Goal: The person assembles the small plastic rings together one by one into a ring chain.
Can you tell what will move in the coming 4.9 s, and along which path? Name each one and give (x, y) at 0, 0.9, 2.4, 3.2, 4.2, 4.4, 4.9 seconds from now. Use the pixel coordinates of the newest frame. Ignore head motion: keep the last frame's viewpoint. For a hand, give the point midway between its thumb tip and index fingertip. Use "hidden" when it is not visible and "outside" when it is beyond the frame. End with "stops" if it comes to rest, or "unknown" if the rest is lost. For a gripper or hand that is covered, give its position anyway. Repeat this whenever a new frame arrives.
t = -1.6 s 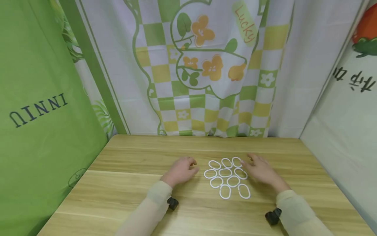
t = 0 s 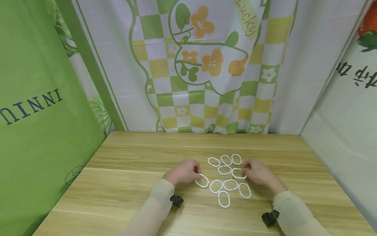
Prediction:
white plastic ring: (201, 180) (213, 176) (215, 174) (205, 172) (205, 169) (205, 170) (210, 173)
white plastic ring: (239, 173) (221, 178) (216, 171) (210, 163) (205, 162) (205, 162) (209, 165)
left hand: (202, 175) (212, 172) (212, 171) (205, 162) (203, 161) (203, 161) (206, 164)
right hand: (244, 170) (225, 171) (220, 165) (223, 158) (215, 157) (218, 155) (224, 155)

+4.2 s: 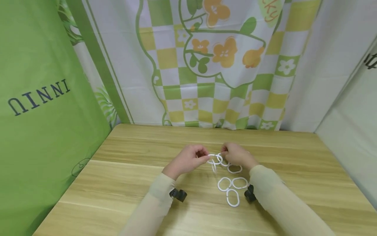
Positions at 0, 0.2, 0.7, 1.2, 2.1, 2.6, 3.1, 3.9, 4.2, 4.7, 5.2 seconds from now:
white plastic ring: (214, 167) (214, 168) (219, 171) (220, 170) (223, 172) (220, 169) (218, 168) (210, 168) (218, 170) (216, 170) (218, 175)
white plastic ring: (214, 159) (215, 159) (218, 162) (220, 163) (221, 162) (216, 161) (216, 160) (214, 160) (216, 161) (216, 162) (219, 167)
white plastic ring: (224, 160) (227, 159) (231, 159) (227, 160) (222, 153) (219, 152) (219, 152) (219, 154) (219, 154) (219, 155) (222, 162)
white plastic ring: hidden hidden hidden hidden hidden hidden (246, 156) (251, 161) (251, 161) (247, 162) (231, 163)
right hand: (224, 153) (227, 152) (234, 152) (231, 153) (230, 150) (233, 151) (250, 151) (253, 156) (259, 161) (251, 156) (234, 155)

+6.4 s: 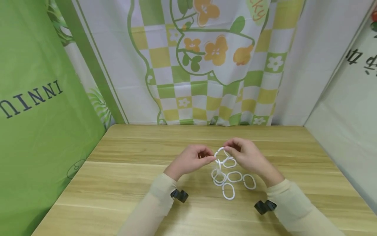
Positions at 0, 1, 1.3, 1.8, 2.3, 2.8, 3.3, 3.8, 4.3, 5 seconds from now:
white plastic ring: (219, 178) (192, 163) (200, 165) (198, 166) (200, 168) (200, 168) (203, 173) (202, 173) stops
white plastic ring: (217, 172) (195, 156) (203, 161) (204, 164) (207, 167) (206, 168) (211, 176) (210, 175) (207, 173) (207, 173)
white plastic ring: (218, 163) (198, 150) (202, 152) (206, 159) (210, 164) (209, 165) (216, 174) (213, 172) (207, 166) (206, 166)
white plastic ring: (221, 155) (203, 141) (203, 144) (210, 151) (214, 159) (215, 160) (216, 166) (212, 164) (205, 158) (205, 158)
white plastic ring: (230, 163) (229, 163) (230, 165) (229, 163) (221, 161) (219, 161) (218, 155) (215, 156) (209, 149) (208, 149)
left hand: (216, 158) (199, 143) (200, 146) (206, 152) (211, 158) (212, 158) (214, 158) (211, 156) (205, 149) (204, 149)
right hand: (226, 148) (237, 159) (235, 161) (233, 157) (225, 154) (223, 155) (222, 147) (223, 152) (221, 172) (221, 175)

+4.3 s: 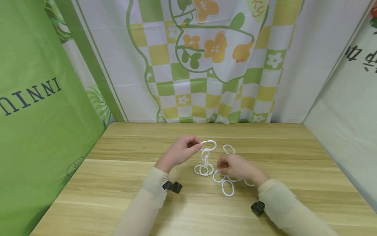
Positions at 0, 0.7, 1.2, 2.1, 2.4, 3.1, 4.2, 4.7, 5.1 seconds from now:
white plastic ring: (206, 163) (206, 163) (207, 163) (209, 166) (210, 167) (217, 170) (213, 169) stops
white plastic ring: (205, 155) (204, 155) (206, 156) (210, 160) (211, 161) (218, 165) stops
white plastic ring: (209, 146) (208, 146) (209, 147) (214, 154) (214, 156) (216, 157) (212, 158) (214, 160) (213, 161)
white plastic ring: (219, 176) (217, 178) (220, 179) (220, 151) (220, 152) (216, 148) (215, 150) (216, 152) (216, 153)
left hand: (205, 146) (204, 146) (205, 147) (211, 154) (211, 155) (213, 154) (210, 152) (212, 154) (212, 155)
right hand: (220, 169) (221, 172) (221, 171) (223, 145) (224, 145) (223, 143) (233, 173) stops

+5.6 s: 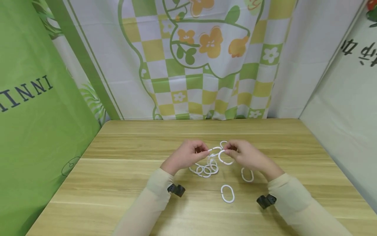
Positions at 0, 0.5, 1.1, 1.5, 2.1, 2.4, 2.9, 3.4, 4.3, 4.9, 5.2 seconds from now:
white plastic ring: (214, 152) (218, 154) (219, 156) (214, 156) (210, 156) (211, 156) (212, 160) hidden hidden hidden hidden
white plastic ring: (226, 157) (221, 149) (219, 147) (216, 144) (215, 145) (216, 147) (218, 151) (219, 156) (220, 158) (221, 159) (218, 156)
white plastic ring: (247, 174) (247, 174) (247, 174) (247, 174) (247, 174) (247, 174) (243, 172) (229, 160) (226, 157) (222, 151) (219, 150)
left hand: (211, 154) (214, 158) (216, 159) (214, 151) (210, 148) (211, 149) (213, 152) (215, 156) (217, 157) (218, 156) (215, 151)
right hand: (226, 152) (224, 144) (223, 143) (222, 142) (237, 155) (246, 168) (243, 165) (231, 152) (228, 149) (227, 145) (225, 145)

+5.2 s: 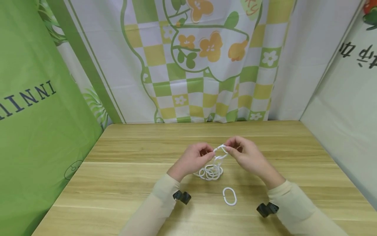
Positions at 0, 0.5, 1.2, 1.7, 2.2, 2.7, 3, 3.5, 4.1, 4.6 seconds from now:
white plastic ring: (220, 152) (217, 153) (217, 151) (217, 153) (217, 154) (218, 159) (219, 160) (220, 162) (223, 164) (218, 158)
white plastic ring: (230, 196) (230, 196) (230, 197) (226, 194) (225, 173) (225, 161) (225, 161) (226, 162) (225, 157) (219, 152)
left hand: (217, 154) (214, 151) (213, 150) (213, 151) (214, 153) (216, 158) (217, 159) (218, 160) (219, 163) (215, 154)
right hand: (227, 148) (228, 160) (228, 190) (226, 184) (227, 165) (228, 155) (227, 154) (228, 155) (228, 151) (227, 149)

